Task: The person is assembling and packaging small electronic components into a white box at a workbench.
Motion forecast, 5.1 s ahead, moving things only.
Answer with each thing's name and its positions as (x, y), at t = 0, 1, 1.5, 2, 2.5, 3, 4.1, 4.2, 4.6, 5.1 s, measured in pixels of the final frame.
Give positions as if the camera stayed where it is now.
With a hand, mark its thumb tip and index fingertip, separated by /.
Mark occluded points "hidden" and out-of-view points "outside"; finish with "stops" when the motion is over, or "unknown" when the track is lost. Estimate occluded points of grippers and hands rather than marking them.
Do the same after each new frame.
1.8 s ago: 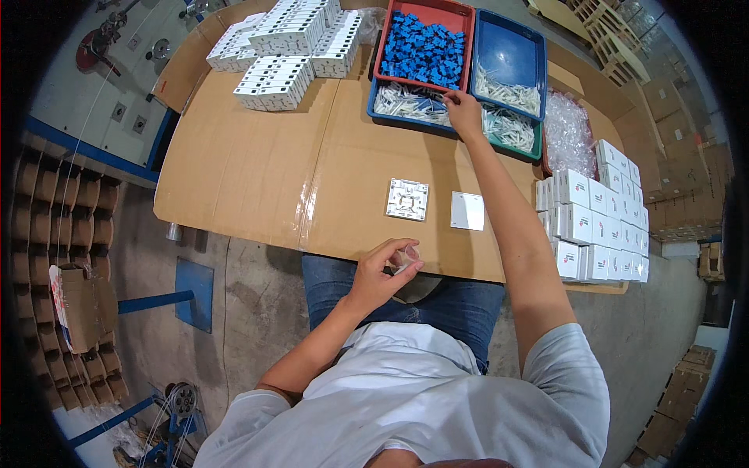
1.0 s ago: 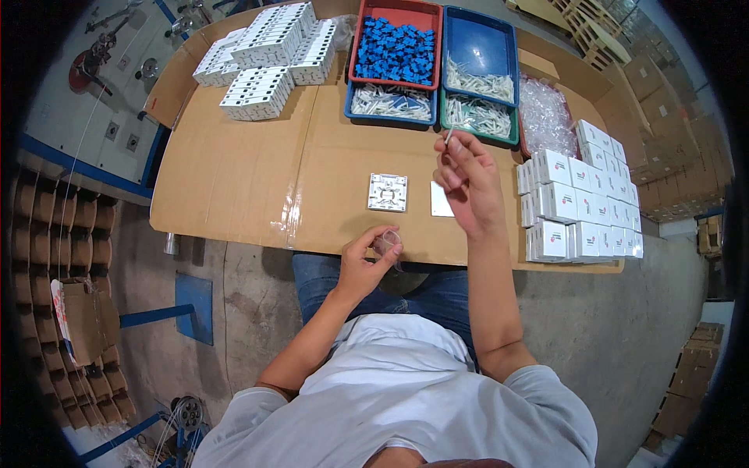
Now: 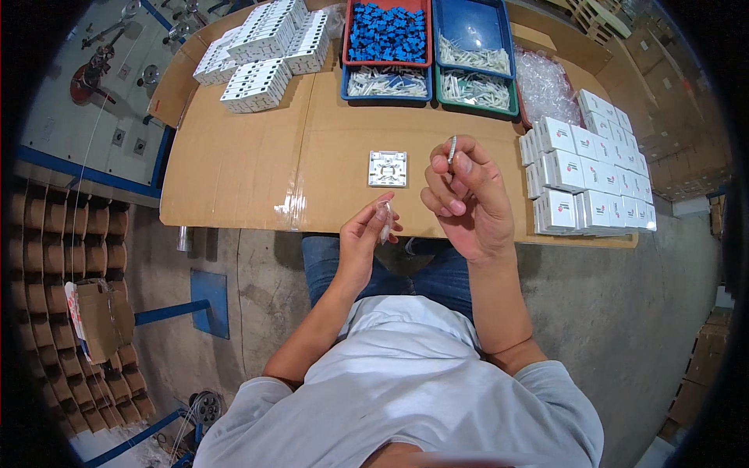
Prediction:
small clear plastic bag: (385, 222) (387, 215) (384, 215) (381, 216) (381, 216) (378, 213) (382, 205) (382, 206) (384, 209) (392, 199)
silver metal screw: (452, 150) (445, 146) (450, 161) (438, 156) (443, 159) (437, 152) hidden hidden hidden hidden
left hand: (381, 209)/(392, 198) (377, 199)/(397, 199) (371, 199)/(394, 201) (369, 199)/(393, 200) (366, 201)/(391, 199) (357, 197)/(389, 193) (364, 186)/(399, 186) (363, 188)/(397, 189) (364, 190)/(397, 191) (371, 192)/(404, 193)
right hand: (463, 161)/(452, 147) (463, 154)/(457, 141) (464, 158)/(457, 141) (443, 167)/(438, 140) (448, 166)/(443, 152) (445, 160)/(433, 141) (396, 186)/(397, 177) (394, 189)/(397, 182) (392, 198)/(396, 193) (403, 188)/(403, 182)

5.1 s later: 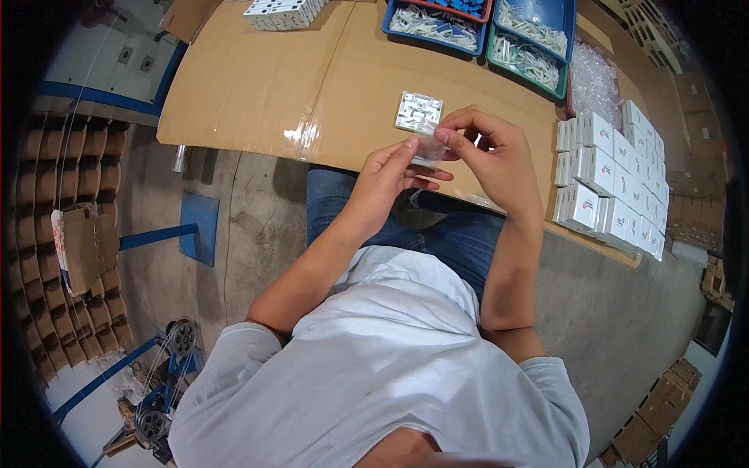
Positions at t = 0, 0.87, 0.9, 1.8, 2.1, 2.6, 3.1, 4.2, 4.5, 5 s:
small clear plastic bag: (428, 145) (431, 146) (432, 147) (431, 149) (433, 154) (437, 172) (445, 169) (449, 149) (447, 152) (426, 159)
left hand: (406, 132)/(441, 142) (412, 123)/(451, 148) (412, 123)/(451, 148) (410, 122)/(449, 142) (412, 133)/(444, 153) (417, 148)/(449, 168) (422, 127)/(470, 155) (435, 119)/(480, 145) (432, 125)/(471, 147) (413, 138)/(446, 155)
right hand: (444, 137)/(445, 130) (450, 136)/(454, 130) (450, 136)/(454, 129) (452, 148)/(458, 142) (449, 153)/(455, 148) (455, 170)/(456, 163) (463, 176)/(467, 167) (494, 141)/(489, 131) (516, 115)/(513, 112) (522, 33)/(516, 28)

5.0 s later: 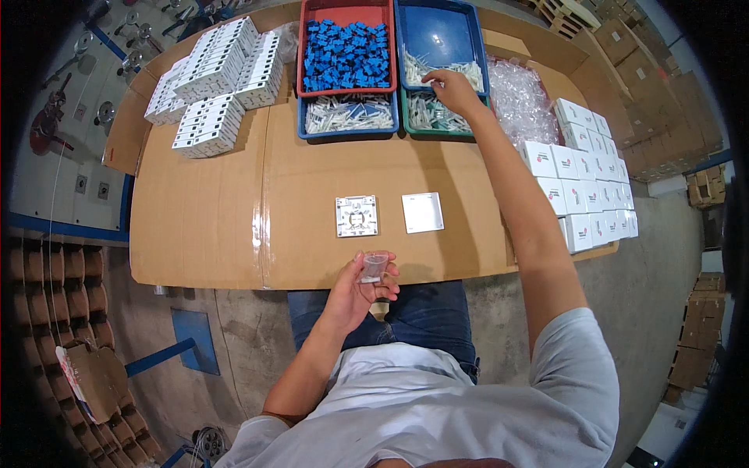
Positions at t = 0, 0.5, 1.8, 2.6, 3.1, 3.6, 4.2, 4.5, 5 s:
small clear plastic bag: (373, 268) (369, 257) (381, 255) (377, 262) (385, 274) (395, 281) (394, 276) (391, 273) (389, 269)
white plastic wall plug: hidden hidden (454, 70) (469, 61) (502, 161) (489, 199) (420, 250) (403, 259) (394, 270)
left hand: (356, 253)/(391, 256) (352, 242)/(387, 246) (364, 240)/(398, 246) (361, 245)/(398, 250) (364, 256)/(408, 259) (372, 261)/(416, 263) (368, 257)/(419, 259) (366, 254)/(417, 257) (361, 250)/(407, 249)
right hand: (435, 83)/(429, 80) (437, 83)/(430, 73) (450, 72)/(461, 70) (469, 62)/(472, 59) (505, 153)/(495, 137) (493, 190)/(482, 172) (425, 234)/(431, 216) (405, 242)/(410, 221) (392, 251)/(392, 232)

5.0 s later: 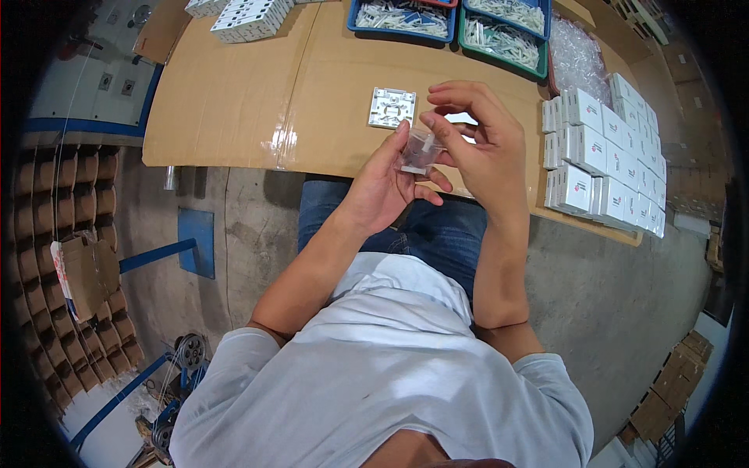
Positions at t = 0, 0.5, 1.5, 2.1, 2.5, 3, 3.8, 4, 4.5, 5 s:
small clear plastic bag: (420, 150) (418, 148) (405, 133) (397, 127) (399, 124) (397, 123) (404, 117) (399, 118) (411, 111) (420, 118)
white plastic wall plug: (428, 142) (420, 156) (410, 134) hidden hidden hidden hidden hidden (409, 126) (416, 131)
left hand: (395, 122)/(443, 135) (390, 119)/(446, 137) (393, 120)/(422, 106) (401, 125)/(401, 115) (398, 126)/(395, 119) (397, 124)/(387, 116) (389, 118)/(390, 109) (385, 114)/(387, 106) (399, 123)/(399, 112) (410, 136)/(412, 121)
right hand: (431, 121)/(434, 99) (444, 124)/(445, 108) (422, 139)/(419, 127) (414, 140)/(412, 121) (413, 136)/(414, 114) (414, 133)/(410, 113) (417, 123)/(418, 113) (414, 124)/(410, 116) (427, 114)/(421, 109) (435, 110)/(437, 94)

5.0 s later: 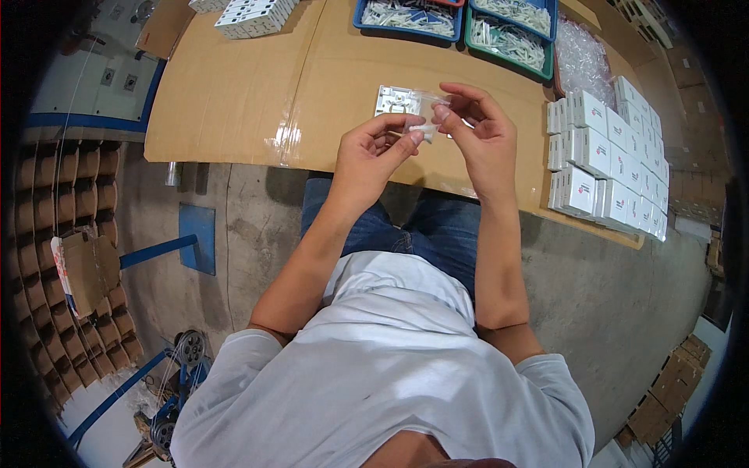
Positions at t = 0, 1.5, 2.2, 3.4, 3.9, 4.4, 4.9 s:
small clear plastic bag: (427, 117) (415, 132) (400, 145) (399, 142) (404, 132) (409, 136) (411, 143)
white plastic wall plug: (423, 130) (408, 145) (395, 153) (394, 149) (399, 142) (402, 147) (404, 153)
silver metal screw: hidden hidden hidden hidden (503, 80) (464, 118) (422, 134)
left hand: (417, 135)/(419, 120) (382, 111)/(440, 134) (375, 125)/(420, 146) (376, 124)/(416, 144) (378, 117)/(421, 132) (383, 119)/(430, 135) (388, 126)/(429, 141)
right hand: (442, 109)/(444, 94) (458, 107)/(445, 109) (511, 69)/(508, 66) (509, 42)/(510, 42) (501, 73)/(503, 67) (471, 122)/(475, 111) (436, 134)/(440, 123)

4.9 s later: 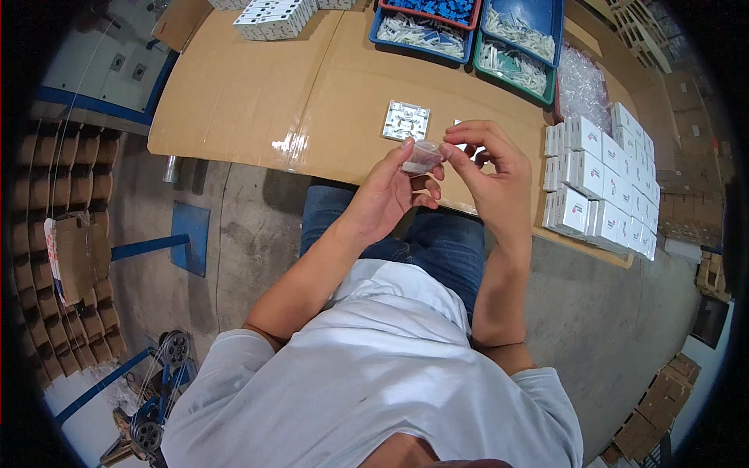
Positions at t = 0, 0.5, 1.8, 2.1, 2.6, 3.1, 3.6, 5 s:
small clear plastic bag: (423, 157) (417, 154) (439, 140) (432, 136) (422, 130) (429, 129) (428, 133) (417, 134)
white plastic wall plug: (415, 166) (413, 168) (433, 149) (422, 140) (414, 134) (418, 133) (422, 141) hidden
left hand: (402, 139)/(439, 156) (397, 136)/(441, 151) (425, 159)/(426, 152) (418, 153)/(415, 141) (410, 148)/(409, 133) (406, 144)/(408, 132) (404, 145)/(401, 134) (404, 144)/(400, 137)
right hand: (449, 150)/(453, 140) (437, 152)/(438, 141) (453, 138)/(456, 128) (434, 163)/(434, 148) (428, 150)/(426, 144) (430, 147)/(426, 141) (424, 154)/(422, 148) (426, 145)/(422, 142)

